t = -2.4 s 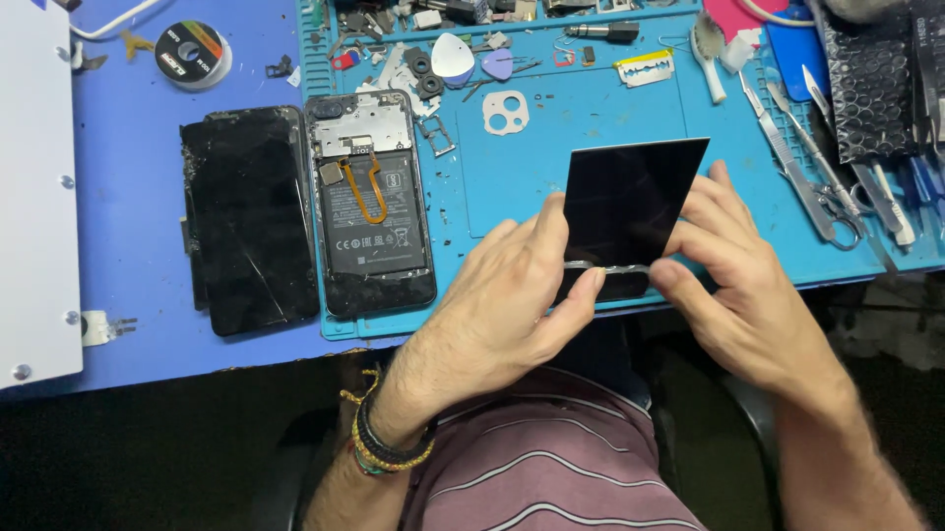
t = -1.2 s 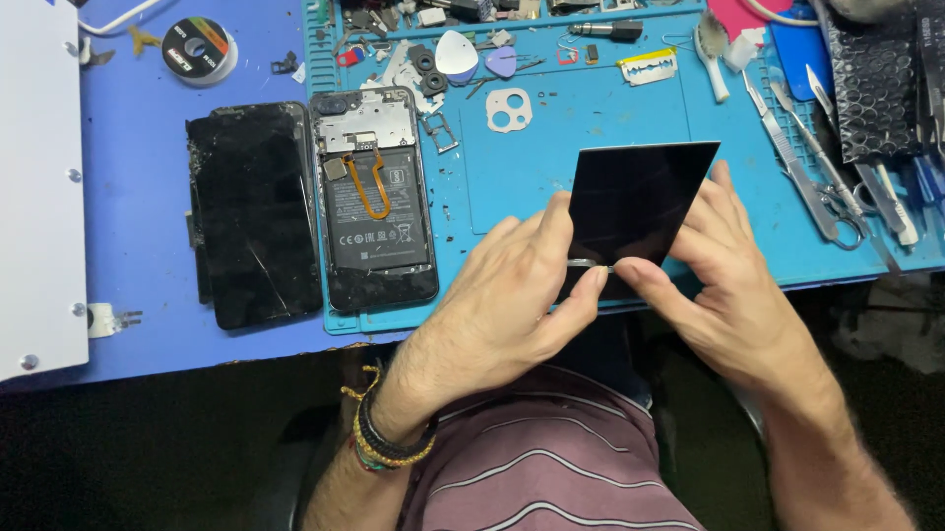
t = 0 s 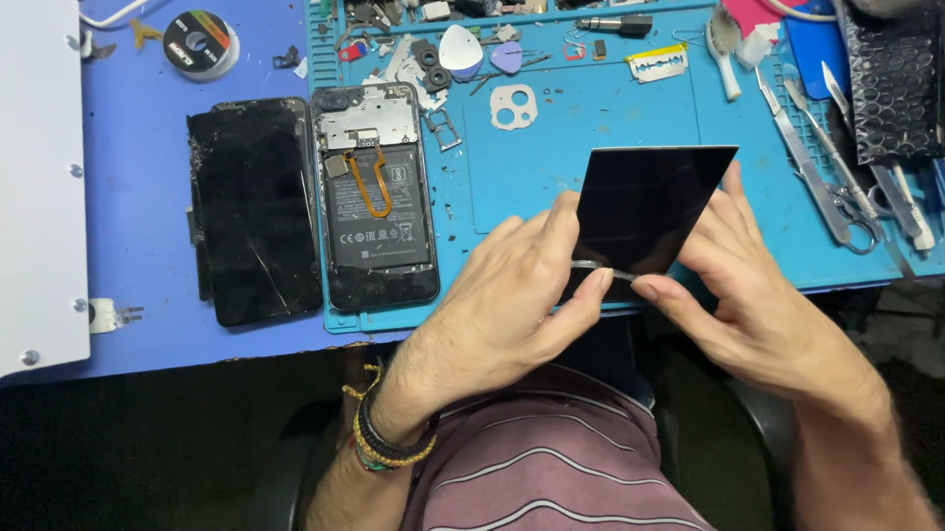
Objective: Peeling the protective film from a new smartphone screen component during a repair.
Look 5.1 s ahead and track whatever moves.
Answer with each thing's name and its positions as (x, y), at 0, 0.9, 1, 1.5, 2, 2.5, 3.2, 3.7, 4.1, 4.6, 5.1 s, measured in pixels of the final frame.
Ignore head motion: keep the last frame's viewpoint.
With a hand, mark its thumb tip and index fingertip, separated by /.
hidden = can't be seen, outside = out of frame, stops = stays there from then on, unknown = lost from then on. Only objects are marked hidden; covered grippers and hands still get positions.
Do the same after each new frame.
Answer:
left hand: (605, 279)/(583, 199) (606, 281)/(581, 194) (605, 281)/(585, 196) (601, 277)/(582, 200) (602, 279)/(581, 194) (604, 276)/(582, 195) (629, 274)/(574, 191) (656, 298)/(585, 195) (613, 281)/(577, 191) (624, 267)/(577, 192) (575, 287)/(586, 240)
right hand: (646, 288)/(632, 251) (655, 284)/(650, 278) (656, 284)/(649, 280) (657, 284)/(624, 256) (643, 290)/(645, 276) (652, 283)/(623, 249) (646, 284)/(638, 254) (649, 283)/(639, 246) (643, 286)/(646, 270) (645, 282)/(636, 252) (644, 285)/(641, 261)

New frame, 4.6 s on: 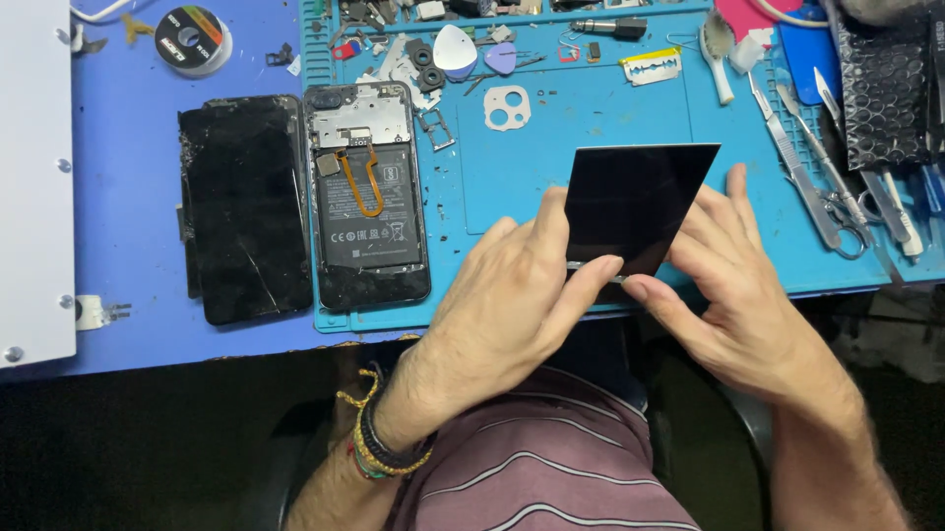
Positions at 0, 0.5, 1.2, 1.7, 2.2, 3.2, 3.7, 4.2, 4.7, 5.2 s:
black smartphone display panel with silver edge: (631, 218) (627, 220) (627, 222) (627, 226) (631, 225) (637, 220) (637, 220) (650, 214) (639, 222) (640, 220)
left hand: (613, 269)/(568, 193) (564, 288)/(576, 241) (572, 287)/(568, 206) (576, 290)/(566, 206) (595, 277)/(597, 219) (579, 274)/(569, 243) (560, 288)/(585, 217) (598, 273)/(567, 276) (577, 284)/(565, 286) (586, 269)/(572, 266)
right hand: (635, 284)/(626, 254) (634, 286)/(631, 263) (633, 286)/(632, 265) (631, 287)/(622, 249) (632, 287)/(627, 259) (621, 250)/(627, 231) (624, 252)/(634, 231) (628, 245)/(643, 237) (619, 253)/(630, 238) (621, 255)/(631, 247)

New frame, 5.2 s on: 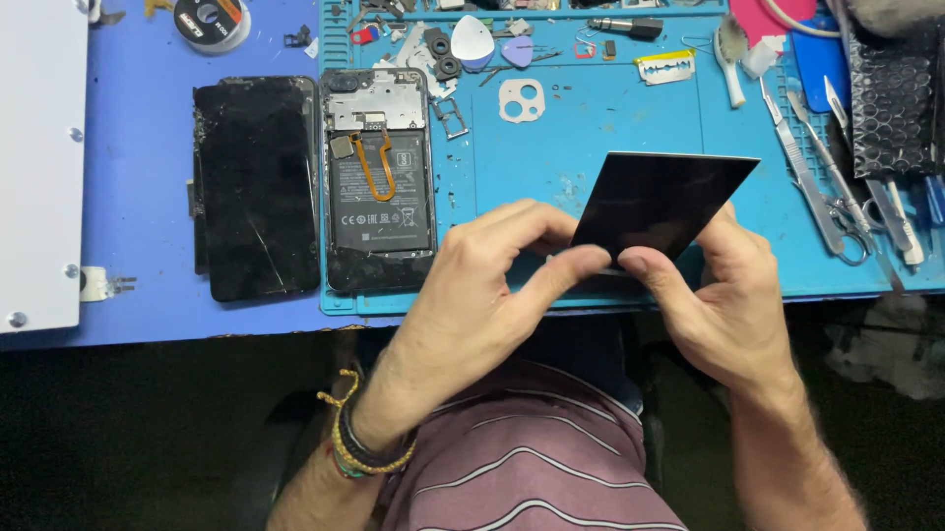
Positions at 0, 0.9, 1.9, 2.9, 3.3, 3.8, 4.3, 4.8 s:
black smartphone display panel with silver edge: (654, 214) (654, 213) (631, 223) (641, 216) (630, 220) (633, 222) (639, 223) (734, 134)
left hand: (603, 257)/(587, 256) (586, 278)/(595, 257) (600, 282)/(587, 277) (613, 259)/(568, 273) (605, 273)/(585, 265) (602, 285)/(592, 262) (595, 294)/(578, 274) (676, 222)/(657, 210)
right hand: (631, 251)/(641, 244) (633, 251)/(640, 240) (626, 258)/(621, 232) (636, 256)/(633, 218) (628, 258)/(637, 238) (634, 261)/(632, 227) (637, 262)/(634, 216) (719, 173)/(699, 144)

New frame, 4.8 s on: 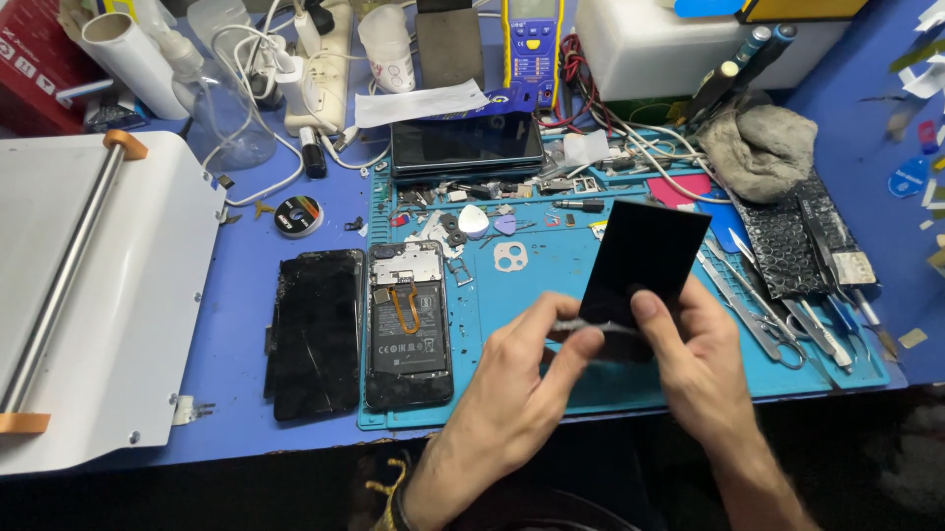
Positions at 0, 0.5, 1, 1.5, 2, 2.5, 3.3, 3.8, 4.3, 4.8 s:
black smartphone display panel with silver edge: (636, 276) (632, 234) (579, 258) (568, 254) (568, 267) (550, 257) (571, 262) (526, 259) (570, 266) (551, 264)
left hand: (597, 333)/(592, 327) (552, 302)/(538, 261) (568, 312)/(558, 325) (547, 307)/(550, 315) (578, 319)/(546, 322) (556, 307)/(539, 305) (557, 308)/(540, 292) (534, 310)/(509, 299) (562, 323)/(526, 303) (546, 315)/(517, 298)
right hand: (641, 300)/(629, 280) (639, 238)/(623, 224) (625, 280)/(608, 282) (594, 304)/(580, 327) (590, 321)/(563, 285) (654, 292)/(580, 315) (588, 327)/(557, 319) (601, 320)/(548, 330) (584, 322)/(558, 320) (575, 332)/(538, 308)

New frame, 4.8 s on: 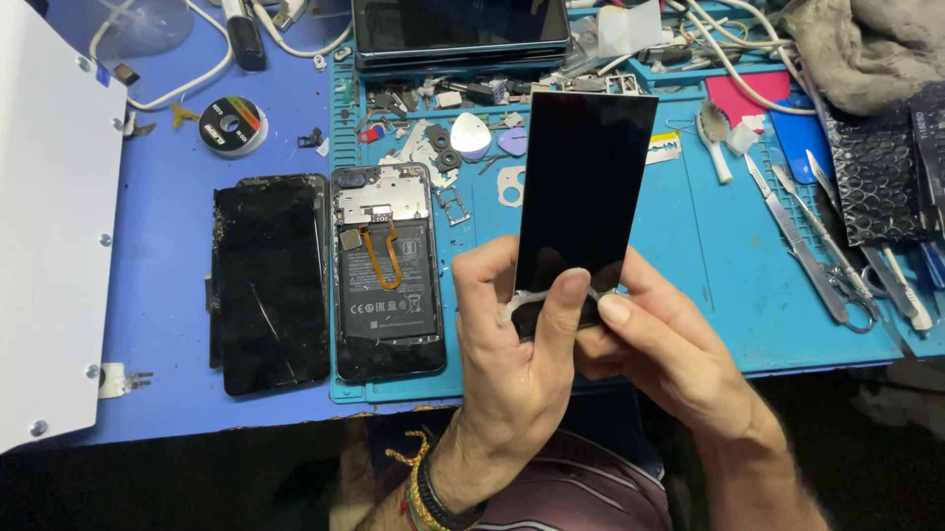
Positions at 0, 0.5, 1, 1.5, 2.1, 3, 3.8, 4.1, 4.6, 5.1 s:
black smartphone display panel with silver edge: (580, 209) (550, 208) (544, 207) (560, 210) (560, 212) (640, 289) (612, 297) stops
left hand: (573, 287)/(531, 257) (558, 291)/(511, 258) (557, 289)/(507, 256) (562, 283)/(522, 249) (606, 295)/(557, 271) (636, 298)/(625, 257) (612, 287)/(611, 265) stops
right hand: (608, 304)/(556, 265) (609, 277)/(615, 327) (641, 305)/(563, 280) (595, 302)/(564, 292) (657, 277)/(626, 278) (751, 194)/(674, 213) (668, 259)/(630, 247) (682, 228)/(624, 266) (652, 275)/(631, 255) (660, 253)/(633, 254)

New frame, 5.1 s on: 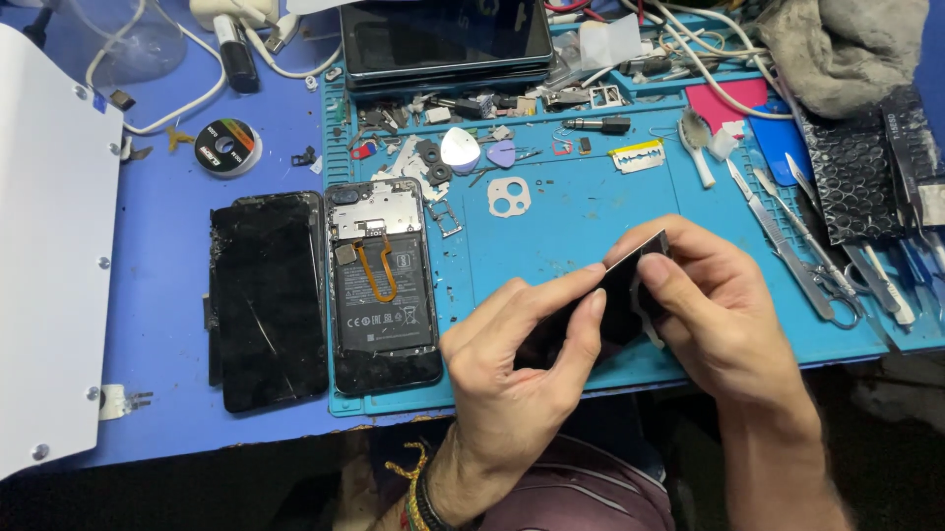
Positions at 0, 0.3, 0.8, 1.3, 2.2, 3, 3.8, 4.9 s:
black smartphone display panel with silver edge: (598, 307) (605, 308) (608, 308) (614, 312) (638, 291) (617, 306) (610, 304) (610, 309)
left hand: (596, 296)/(597, 272) (596, 300)/(600, 275) (600, 299)/(600, 274) (603, 303)/(605, 282) (603, 286)/(609, 262) (585, 301)/(583, 292) (571, 299)/(572, 293) (575, 289)/(583, 290)
right hand: (645, 259)/(620, 261) (630, 295)/(616, 263) (654, 247)/(637, 274) (655, 280)/(645, 259) (677, 239)/(641, 220) (627, 282)/(617, 227) (609, 267)/(622, 192) (592, 286)/(603, 207)

